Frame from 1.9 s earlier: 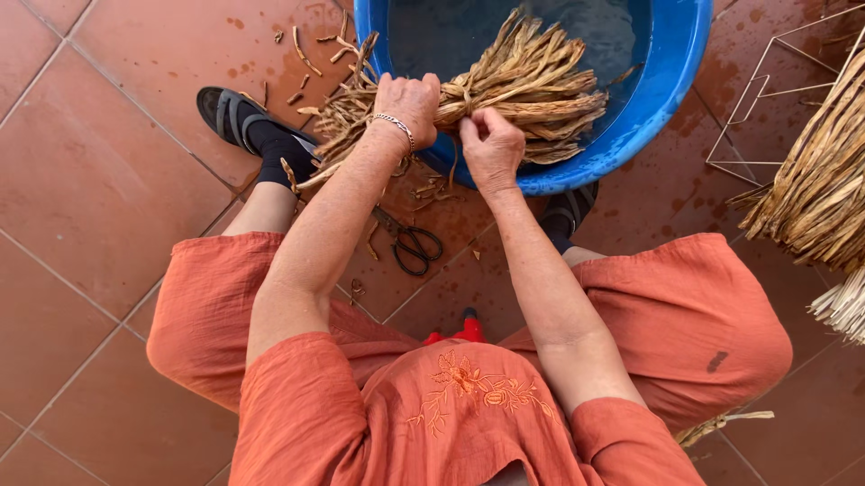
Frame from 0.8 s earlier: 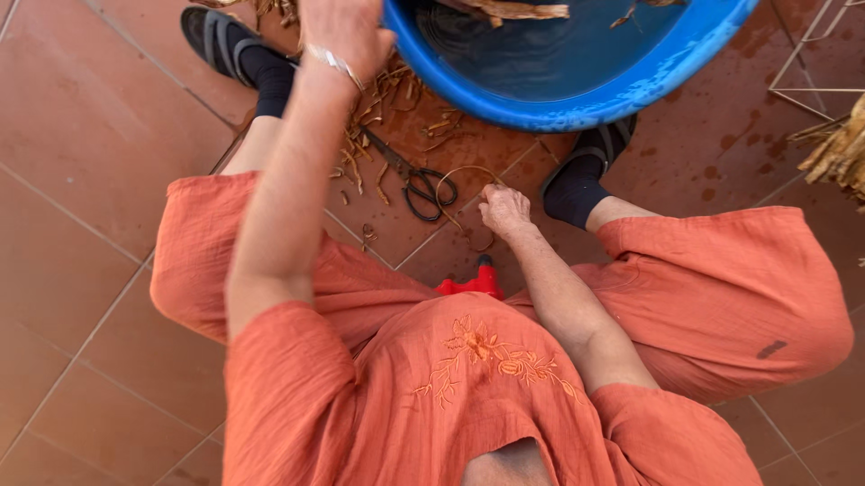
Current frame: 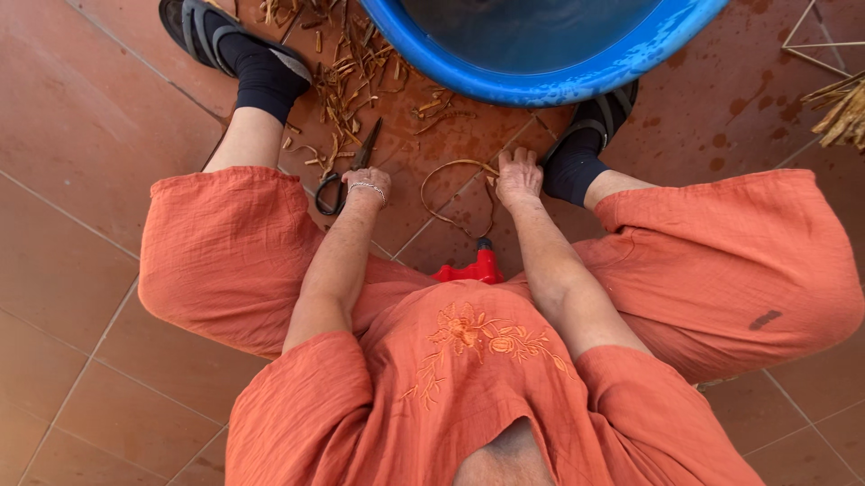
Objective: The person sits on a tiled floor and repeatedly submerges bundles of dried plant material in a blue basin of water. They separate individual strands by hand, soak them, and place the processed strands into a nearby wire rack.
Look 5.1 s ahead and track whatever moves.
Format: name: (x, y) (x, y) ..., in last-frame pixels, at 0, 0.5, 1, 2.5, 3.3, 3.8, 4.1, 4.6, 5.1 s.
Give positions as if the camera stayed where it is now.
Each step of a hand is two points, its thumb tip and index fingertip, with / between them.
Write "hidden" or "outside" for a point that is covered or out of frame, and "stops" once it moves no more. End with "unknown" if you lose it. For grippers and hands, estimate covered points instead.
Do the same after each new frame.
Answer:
small bunch of dried plant strands: (457, 166) (468, 116) outside outside outside outside outside (587, 63) (562, 68)
left hand: (382, 191)/(385, 174) (459, 123)/(462, 100) (558, 8)/outside outside outside (570, 25)/(554, 32) (550, 44)/(539, 46) (467, 78)/(461, 76) (503, 70)/(517, 44)
right hand: (489, 178)/(503, 155) (468, 116)/(468, 106) outside outside outside outside outside outside outside

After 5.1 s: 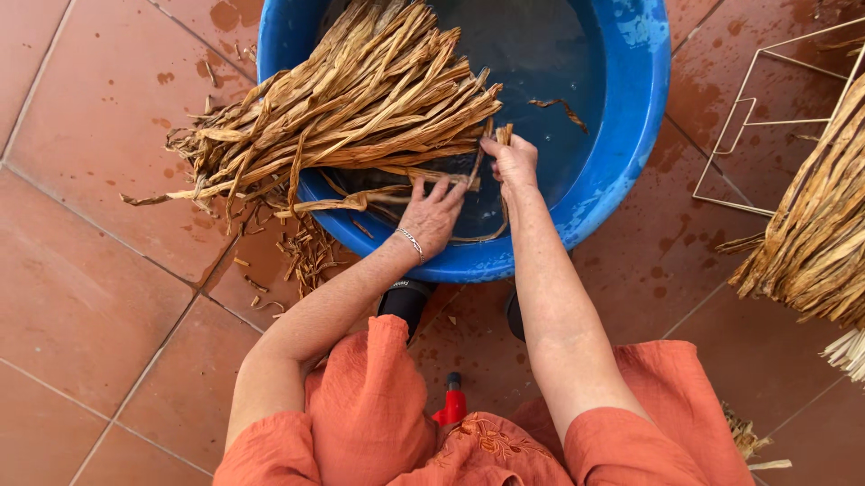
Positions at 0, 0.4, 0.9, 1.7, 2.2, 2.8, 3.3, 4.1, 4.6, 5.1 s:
small bunch of dried plant strands: (500, 216) (504, 206) (491, 201) (517, 179) (554, 181) (513, 223) (491, 211) (527, 157) (584, 158) (514, 199)
left hand: (449, 218)/(460, 195) (446, 187)/(445, 185) (489, 155)/(490, 165) (476, 211)/(473, 212) (428, 242)/(425, 239) (449, 174)/(453, 166) (497, 151)/(495, 150) (461, 185)/(451, 186) (441, 224)/(433, 224) (436, 229)/(426, 227)
right hand: (480, 138)/(488, 140) (518, 128)/(522, 127) (499, 142)/(488, 139) (645, 71)/(635, 74) (739, 75)/(731, 77) (492, 152)/(500, 150) (513, 134)/(503, 139) (656, 73)/(638, 81) (819, 77)/(815, 75) (539, 102)/(539, 105)

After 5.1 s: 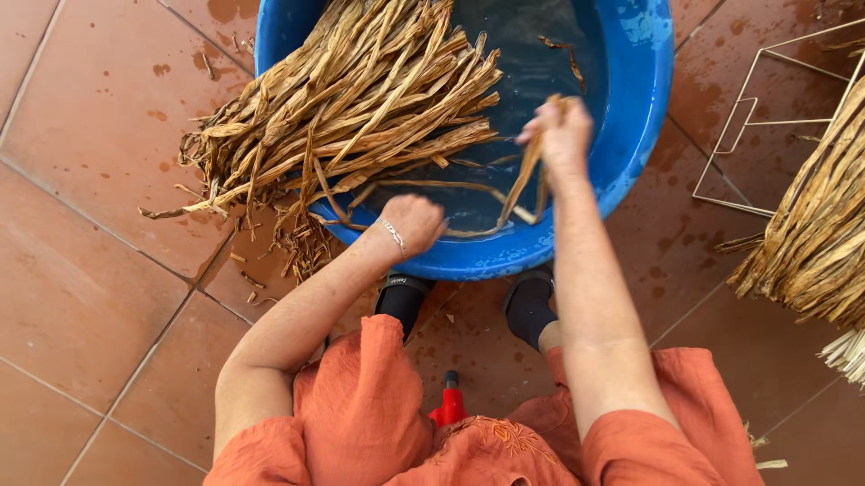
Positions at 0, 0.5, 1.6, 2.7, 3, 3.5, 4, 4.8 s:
small bunch of dried plant strands: (516, 196) (497, 202) (521, 161) (505, 206) (491, 195) (485, 190) (493, 152) (510, 141)
left hand: (438, 225)/(427, 222) (455, 163)/(449, 160) (471, 177)/(461, 180) (435, 167)/(431, 153) (435, 182)/(438, 161) (492, 136)/(484, 137) (486, 156)/(474, 165) (437, 169)/(430, 171)
right hand: (543, 98)/(543, 101) (505, 129)/(493, 135) (630, 82)/(612, 92) (501, 110)/(510, 119) (503, 107)/(510, 120) (501, 116)/(488, 110) (518, 108)/(505, 115) (634, 49)/(616, 56)

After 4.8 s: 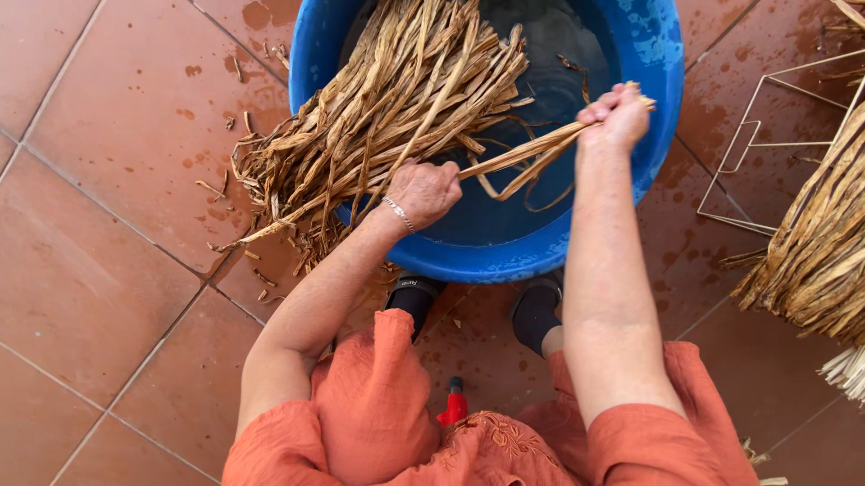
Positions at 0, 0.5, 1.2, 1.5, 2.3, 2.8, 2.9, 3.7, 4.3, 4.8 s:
large bundle of dried plant stalks: (383, 113) (383, 113) (383, 113) (383, 113) (388, 95) (382, 64) stops
small bunch of dried plant strands: (524, 155) (609, 154) (617, 136) (498, 177) (451, 212) (472, 206) (471, 205) (489, 219) (492, 201) (482, 210)
left hand: (454, 179)/(446, 181) (426, 200)/(419, 203) (418, 210)/(412, 206) (448, 238)/(455, 193) (349, 114)/(369, 74) (359, 119)/(376, 47) (391, 111)/(405, 62) (454, 176)/(451, 181) (493, 166)/(495, 162) (514, 155)/(505, 170)
right hand: (646, 73)/(629, 79) (812, 97)/(794, 90) (861, 60)/(821, 61) (524, 127)/(529, 130) (459, 191)/(466, 166) (512, 149)/(516, 143) (520, 142)/(522, 140) (519, 153)/(516, 155) (507, 145)/(501, 138) (528, 125)/(514, 129)

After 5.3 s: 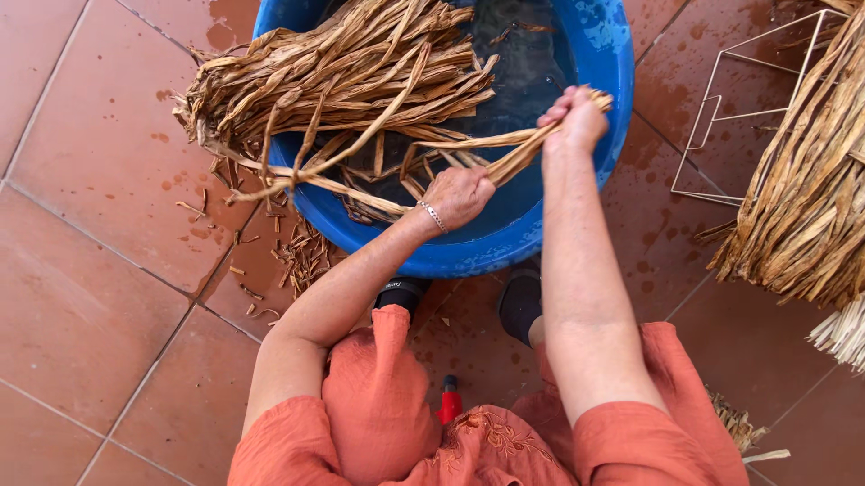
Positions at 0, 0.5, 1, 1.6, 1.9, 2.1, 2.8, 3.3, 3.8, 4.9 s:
small bunch of dried plant strands: (503, 159) (553, 142) (617, 131) (494, 174) (481, 189) (489, 183) (465, 207) (515, 161) (614, 130) (489, 188)
left hand: (487, 178)/(483, 186) (479, 201)/(471, 203) (437, 209)/(433, 209) (404, 117)/(405, 113) (409, 104)/(408, 98) (445, 146)/(442, 138) (472, 160)/(469, 170) (478, 190)/(476, 196) (437, 205)/(431, 207) (410, 118)/(410, 114)
right hand: (588, 76)/(574, 84) (699, 53)/(686, 55) (864, 42)/(842, 42) (429, 189)/(430, 176) (467, 135)/(469, 131) (505, 104)/(493, 101) (496, 125)/(486, 131) (603, 76)/(596, 82) (821, 49)/(810, 53) (485, 123)/(492, 122)

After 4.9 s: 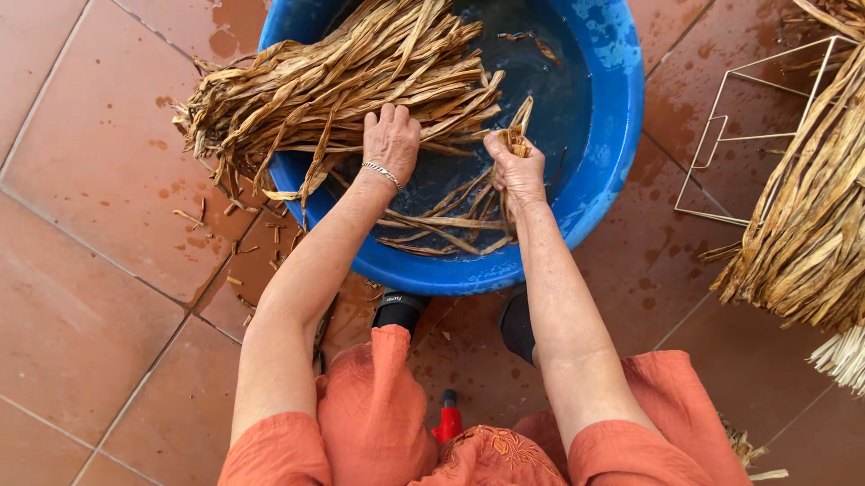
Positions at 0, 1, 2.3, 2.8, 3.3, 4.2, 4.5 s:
small bunch of dried plant strands: (487, 203) (483, 211) (531, 170) (580, 155) (497, 207) (484, 209) (473, 213)
left hand: (410, 132)/(411, 128) (459, 191)/(453, 168) (476, 212)/(469, 214) (422, 218)/(422, 211) (410, 218)/(408, 209) (464, 183)/(466, 176) (479, 168)/(475, 169)
right hand: (484, 140)/(491, 138) (491, 144)/(484, 140) (639, 83)/(625, 88) (739, 66)/(720, 74) (438, 209)/(435, 202) (486, 155)/(486, 148) (486, 150)/(475, 149)

